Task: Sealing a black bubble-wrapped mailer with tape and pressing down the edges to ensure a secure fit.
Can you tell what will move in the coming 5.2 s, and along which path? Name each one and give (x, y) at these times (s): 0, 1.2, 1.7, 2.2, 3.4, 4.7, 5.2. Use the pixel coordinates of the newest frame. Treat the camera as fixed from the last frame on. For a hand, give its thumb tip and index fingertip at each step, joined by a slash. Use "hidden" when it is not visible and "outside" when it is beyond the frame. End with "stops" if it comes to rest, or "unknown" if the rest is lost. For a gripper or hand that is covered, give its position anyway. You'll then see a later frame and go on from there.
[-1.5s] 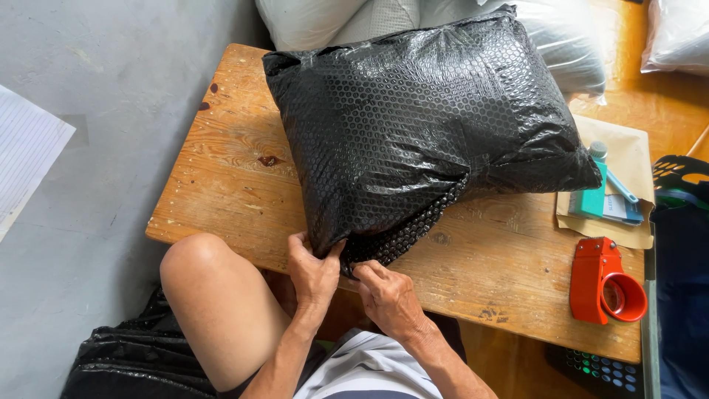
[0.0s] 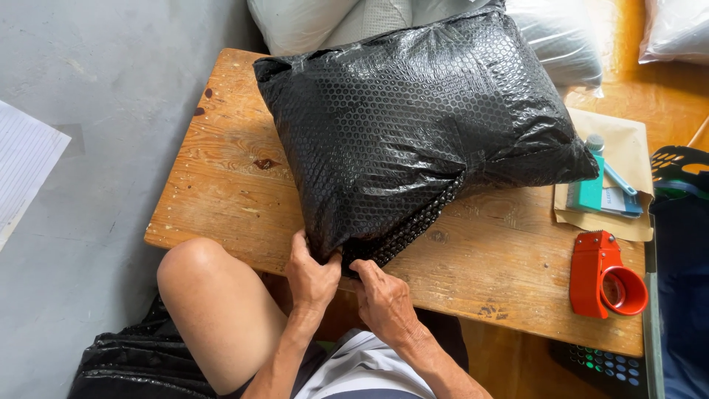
left hand: (337, 252)/(315, 230) (342, 257)/(326, 247) (342, 250)/(325, 247) (349, 250)/(310, 241) (313, 256)/(317, 260) (339, 282)/(329, 277) (333, 270)/(315, 258)
right hand: (372, 284)/(354, 269) (372, 279)/(348, 271) (373, 280)/(352, 280) (359, 277)/(349, 282) (359, 247)/(362, 235) (342, 267)/(337, 275) (353, 281)/(341, 283)

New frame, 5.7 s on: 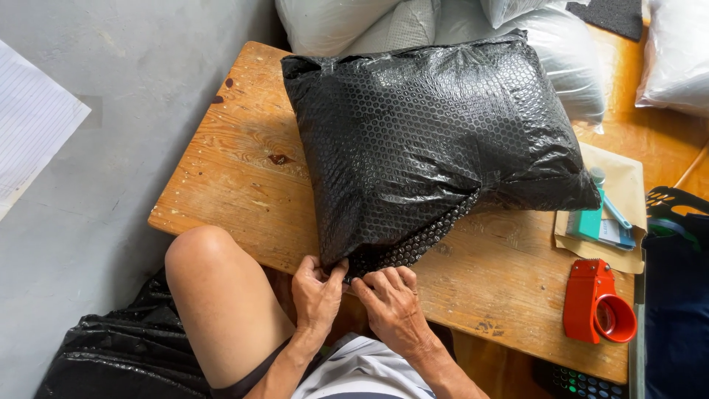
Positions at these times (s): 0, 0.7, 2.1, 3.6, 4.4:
black bubble-wrap mailer: (424, 140) (424, 140) (425, 143) (425, 133) (403, 136)
left hand: (345, 262)/(333, 271) (338, 264)/(320, 259) (339, 269)/(342, 262) (336, 255)/(332, 250) (300, 239)/(283, 235)
right hand: (372, 283)/(355, 282) (369, 280)/(355, 289) (342, 267)/(347, 271) (370, 248)/(372, 232) (680, 374)/(680, 373)

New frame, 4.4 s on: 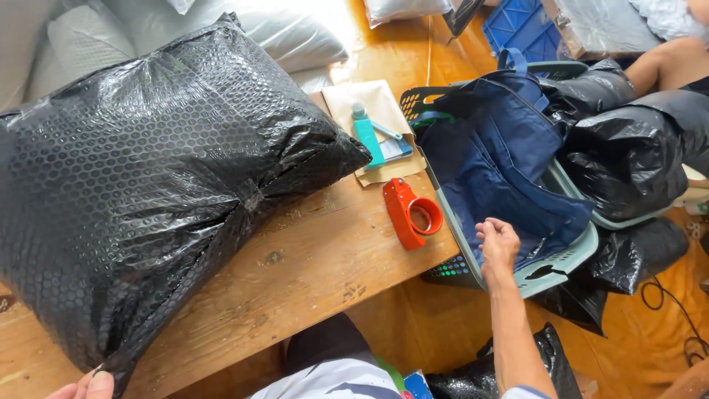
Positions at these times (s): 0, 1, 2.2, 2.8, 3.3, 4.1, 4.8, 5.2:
black bubble-wrap mailer: (161, 177) (149, 187) (95, 227) (101, 221) (91, 229) (92, 224) (113, 208) (112, 208)
small piece of clear tape: hidden hidden outside (97, 391) (83, 397) (77, 395) (91, 378) (92, 377)
left hand: (108, 370)/(82, 383) (109, 379)/(88, 388) (92, 382)/(83, 378) (115, 386)/(79, 389) (100, 389)/(74, 395) (105, 392)/outside (103, 379)/(69, 392) (107, 381)/(76, 392)
right hand: (482, 224)/(482, 221) (362, 253)/(378, 219) (111, 389)/(45, 355) (107, 371)/(52, 344) (81, 398)/(22, 385) outside/(53, 397) (102, 372)/(82, 365) (104, 370)/(84, 364)

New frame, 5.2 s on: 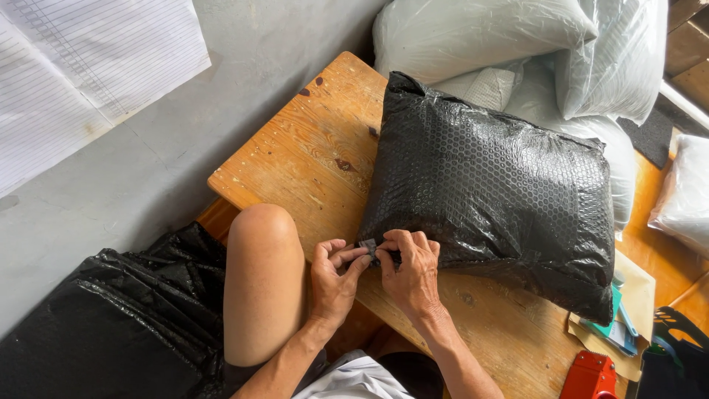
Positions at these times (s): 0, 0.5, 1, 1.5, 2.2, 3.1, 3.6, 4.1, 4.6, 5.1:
left hand: (370, 257)/(347, 243) (369, 251)/(345, 243) (369, 233)/(360, 225) (355, 221)/(363, 224) (369, 233)/(361, 224) (363, 233)/(360, 226) (364, 230)/(361, 226) (371, 246)/(348, 219) (439, 260)/(446, 238) (428, 258)/(428, 251)
right hand: (377, 251)/(383, 239) (375, 246)/(386, 236) (372, 239)/(394, 225) (372, 224)/(398, 224) (373, 237)/(395, 225) (380, 236)/(396, 227) (369, 239)/(396, 227) (406, 284)/(411, 273) (534, 358)/(552, 357) (571, 373)/outside

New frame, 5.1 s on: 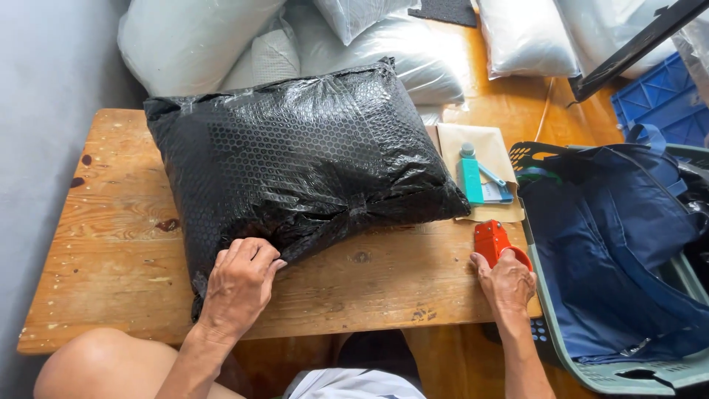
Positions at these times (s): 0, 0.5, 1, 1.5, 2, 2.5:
red tape dispenser: (497, 249) (488, 286) (485, 297) (501, 271) stops
left hand: (280, 263)/(273, 259) (269, 255)/(261, 245) (219, 235)/(206, 237) (279, 260)/(274, 243) (272, 251)/(275, 244) (270, 243)/(278, 230)
right hand: (473, 254)/(501, 263) (475, 290)/(487, 303) (474, 300)/(480, 305) (481, 279)/(504, 289) stops

